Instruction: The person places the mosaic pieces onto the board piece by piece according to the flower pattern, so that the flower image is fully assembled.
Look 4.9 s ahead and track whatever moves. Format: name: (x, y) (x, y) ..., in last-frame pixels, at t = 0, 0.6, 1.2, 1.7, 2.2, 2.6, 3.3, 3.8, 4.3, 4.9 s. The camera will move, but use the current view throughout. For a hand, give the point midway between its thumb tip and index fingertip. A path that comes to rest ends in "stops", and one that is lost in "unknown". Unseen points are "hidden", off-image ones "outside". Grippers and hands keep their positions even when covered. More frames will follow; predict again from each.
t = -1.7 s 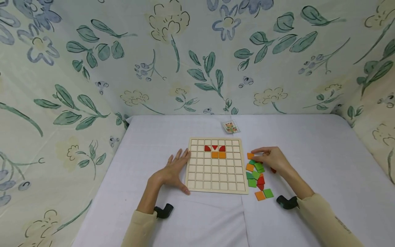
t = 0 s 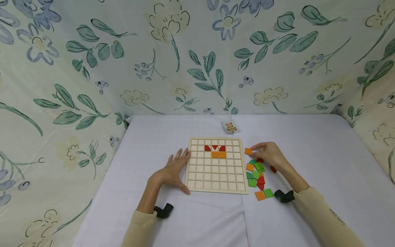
orange square tile: (248, 151) (227, 151) (210, 155) stops
right hand: (255, 152) (232, 153) (214, 156) (214, 155) (212, 155) (222, 152) (259, 158) (259, 162) (257, 162) (260, 156)

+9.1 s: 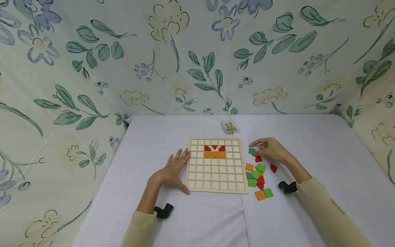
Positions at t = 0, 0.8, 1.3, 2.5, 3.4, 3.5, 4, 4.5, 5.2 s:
teal quarter-circle tile: (252, 151) (252, 151) (248, 149) (223, 161) stops
right hand: (255, 151) (254, 152) (250, 150) (227, 161) (231, 157) (235, 155) (255, 159) (254, 167) (253, 164)

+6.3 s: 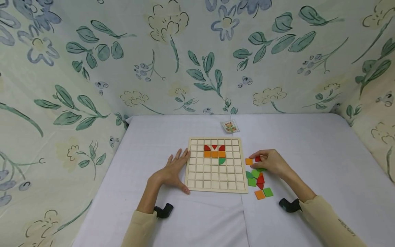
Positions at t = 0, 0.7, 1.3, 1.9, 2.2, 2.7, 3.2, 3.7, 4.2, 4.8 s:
orange square tile: (249, 161) (248, 161) (247, 160) (226, 160) (217, 161) stops
right hand: (255, 163) (253, 161) (253, 160) (230, 161) (222, 163) (221, 162) (219, 162) (219, 162) (246, 155) (266, 159)

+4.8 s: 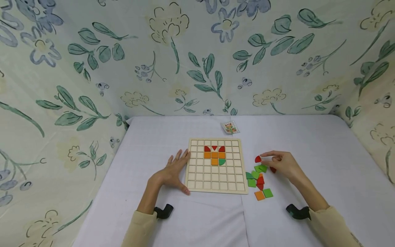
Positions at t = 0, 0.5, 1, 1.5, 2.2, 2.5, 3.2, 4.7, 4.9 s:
teal quarter-circle tile: (249, 176) (249, 176) (248, 175) (249, 171) (250, 168) (251, 165) (248, 164) (248, 160) (243, 155)
light green square tile: (256, 175) (256, 175) (255, 172) (253, 164) (251, 160) (251, 156) stops
right hand: (265, 160) (256, 170) (254, 175) (256, 169) (256, 170) (257, 165) (252, 166) (253, 161) (248, 158)

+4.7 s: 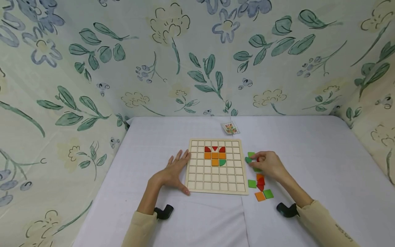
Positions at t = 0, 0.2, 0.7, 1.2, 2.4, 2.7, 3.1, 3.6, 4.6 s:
teal quarter-circle tile: (248, 161) (244, 155) (218, 161) (211, 161) stops
right hand: (254, 162) (248, 158) (223, 163) (215, 164) (212, 164) (212, 164) (213, 163) (230, 158) (259, 156)

